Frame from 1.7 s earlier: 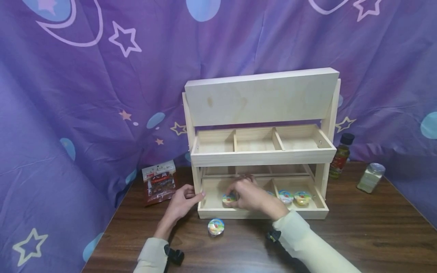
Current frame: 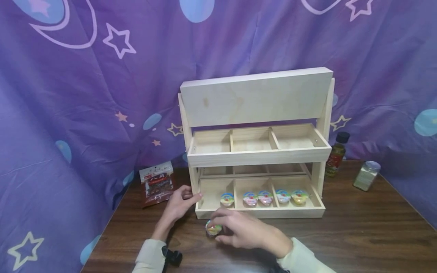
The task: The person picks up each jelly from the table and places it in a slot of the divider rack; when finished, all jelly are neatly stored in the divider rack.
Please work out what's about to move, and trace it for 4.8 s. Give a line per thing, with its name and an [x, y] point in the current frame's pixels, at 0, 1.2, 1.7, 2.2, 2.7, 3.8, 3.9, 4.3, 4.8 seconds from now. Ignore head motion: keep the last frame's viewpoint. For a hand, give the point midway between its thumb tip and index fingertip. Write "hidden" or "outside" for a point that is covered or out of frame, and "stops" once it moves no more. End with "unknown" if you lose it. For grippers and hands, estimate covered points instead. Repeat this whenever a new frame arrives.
small jelly cup with colorful lid: [214, 228] [216, 234] [218, 235] [217, 218] [218, 196] [213, 201] stops
right hand: [218, 231] [220, 239] [223, 241] [220, 222] [219, 196] stops

